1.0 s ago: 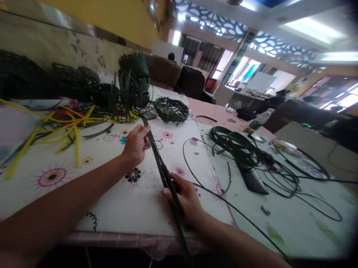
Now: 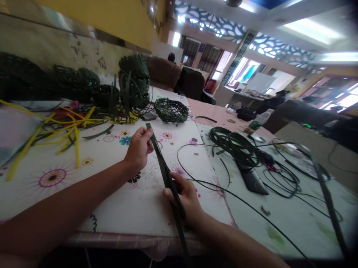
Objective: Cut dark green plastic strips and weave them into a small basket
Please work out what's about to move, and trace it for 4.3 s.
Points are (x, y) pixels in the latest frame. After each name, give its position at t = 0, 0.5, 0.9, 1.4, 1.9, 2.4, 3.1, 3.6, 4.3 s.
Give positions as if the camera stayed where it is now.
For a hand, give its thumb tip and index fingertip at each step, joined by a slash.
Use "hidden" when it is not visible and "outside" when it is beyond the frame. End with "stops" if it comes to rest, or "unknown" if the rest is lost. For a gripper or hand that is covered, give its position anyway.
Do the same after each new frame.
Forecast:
black-handled scissors: (172, 186) (172, 185) (172, 185) (171, 186) (173, 186) (173, 184) (175, 182) (176, 180) (175, 179)
wide dark green plastic strip: (160, 160) (160, 161) (162, 161) (161, 164) (163, 165) (164, 166) (167, 167) (169, 169) (170, 172)
thin dark green plastic strip: (201, 182) (202, 181) (203, 179) (202, 179) (205, 178) (206, 177) (210, 177) (213, 178) (214, 177)
left hand: (154, 130)/(147, 136) (154, 131)/(147, 138) (158, 134)/(149, 142) (153, 130)/(148, 137) (157, 133)/(152, 141) (158, 135)/(155, 143) (164, 142)/(162, 149) (166, 142)/(162, 147) (169, 147)/(165, 152)
right hand: (161, 191)/(161, 178) (163, 188)/(163, 185) (162, 189)/(163, 181) (162, 189)/(163, 187) (162, 190)/(164, 181) (162, 188)/(164, 178) (165, 184)/(167, 179) (165, 182)/(167, 176) (166, 183)/(166, 176)

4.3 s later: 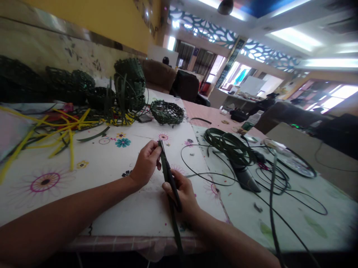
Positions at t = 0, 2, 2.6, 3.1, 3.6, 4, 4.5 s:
black-handled scissors: (171, 179) (160, 157) stops
wide dark green plastic strip: (166, 172) (150, 198) (149, 203) (144, 201) (145, 199) stops
thin dark green plastic strip: (206, 175) (223, 172) (212, 186) (231, 171) (206, 119) (191, 136) (191, 136)
black smartphone: (246, 179) (246, 179) (246, 179) (246, 179) (246, 179) (246, 179) (231, 167)
left hand: (164, 148)/(160, 153) (157, 146)/(152, 147) (159, 147)/(155, 148) (160, 148)/(156, 149) (163, 149)/(158, 150) (164, 150)/(160, 150) (165, 151)/(160, 150)
right hand: (162, 184)/(162, 176) (189, 218)/(191, 196) (221, 192)/(237, 181) (247, 166)/(239, 166) (225, 111)/(224, 103) (245, 170)/(249, 171) (230, 173)/(237, 166)

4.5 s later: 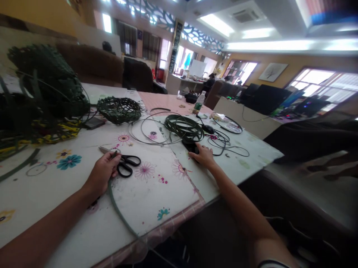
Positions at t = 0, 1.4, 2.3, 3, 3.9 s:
black smartphone: (191, 147) (181, 152) (187, 156) stops
right hand: (192, 151)/(196, 144) (181, 157)/(187, 143) (192, 152)/(187, 149) (196, 154)/(192, 152) (194, 155)/(189, 153)

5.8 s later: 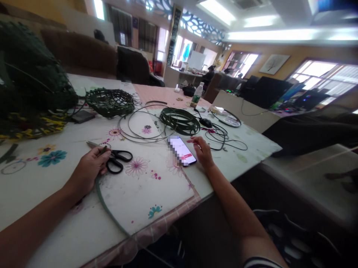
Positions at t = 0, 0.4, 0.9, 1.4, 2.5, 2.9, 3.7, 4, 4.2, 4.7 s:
wide dark green plastic strip: (106, 210) (106, 209) (107, 210) (107, 211) (86, 191) (90, 182) (144, 181) (134, 177) (131, 194) (121, 199)
left hand: (115, 152)/(112, 152) (106, 149)/(110, 150) (109, 151)/(110, 151) (109, 151)/(109, 151) (27, 136)/(21, 131) (23, 123)/(32, 126) (154, 194)/(159, 189) (145, 181)/(144, 188) (127, 160)/(127, 164) (76, 129)/(79, 133)
right hand: (195, 145)/(192, 143) (195, 145)/(194, 143) (180, 161)/(190, 142) (184, 160)/(189, 141) (124, 248)/(121, 255) (151, 229)/(152, 242) (120, 123)/(121, 130) unknown

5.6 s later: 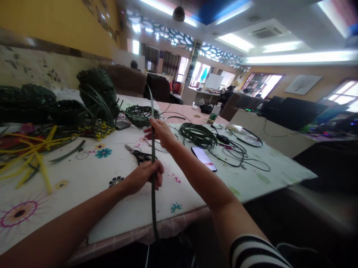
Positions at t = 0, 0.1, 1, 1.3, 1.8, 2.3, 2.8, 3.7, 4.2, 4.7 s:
wide dark green plastic strip: (153, 157) (145, 149) (164, 154) (163, 151) (140, 169) (158, 145) (156, 143) (128, 135) stops
left hand: (162, 162)/(161, 175) (154, 152)/(154, 164) (157, 158)/(168, 168) (166, 187)/(165, 199) (139, 141)/(139, 148) (153, 151)/(156, 155) (165, 167)/(161, 169) (139, 148)/(138, 152) unknown
right hand: (151, 119)/(149, 125) (148, 136)/(148, 143) (162, 118)/(160, 126) (170, 102)/(167, 104) (136, 156)/(137, 160) (156, 146)/(152, 152) (155, 147)/(152, 153) unknown

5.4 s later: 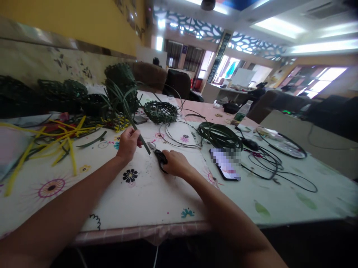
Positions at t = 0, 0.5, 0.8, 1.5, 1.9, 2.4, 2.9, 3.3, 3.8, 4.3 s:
black-handled scissors: (159, 156) (166, 159) (161, 157) (159, 163) (159, 163) (160, 163) (160, 164) (161, 164) (160, 166) (159, 167)
wide dark green plastic strip: (131, 121) (128, 119) (124, 117) (124, 121) (125, 121) stops
left hand: (141, 131)/(137, 134) (137, 128)/(132, 132) (133, 124)/(129, 129) (130, 124)/(127, 128) (131, 124)/(125, 129) (133, 125)/(126, 129) (134, 125)/(127, 131) (137, 129)/(130, 132) (132, 125)/(126, 128) (132, 125)/(128, 129)
right hand: (166, 164)/(162, 156) (165, 165)/(163, 161) (160, 164)/(157, 160) (153, 169)/(149, 162) (154, 169)/(150, 162) (154, 167)/(151, 164) (153, 169)/(152, 164) (154, 167)/(152, 164) (152, 171)/(151, 165) (151, 172)/(151, 170)

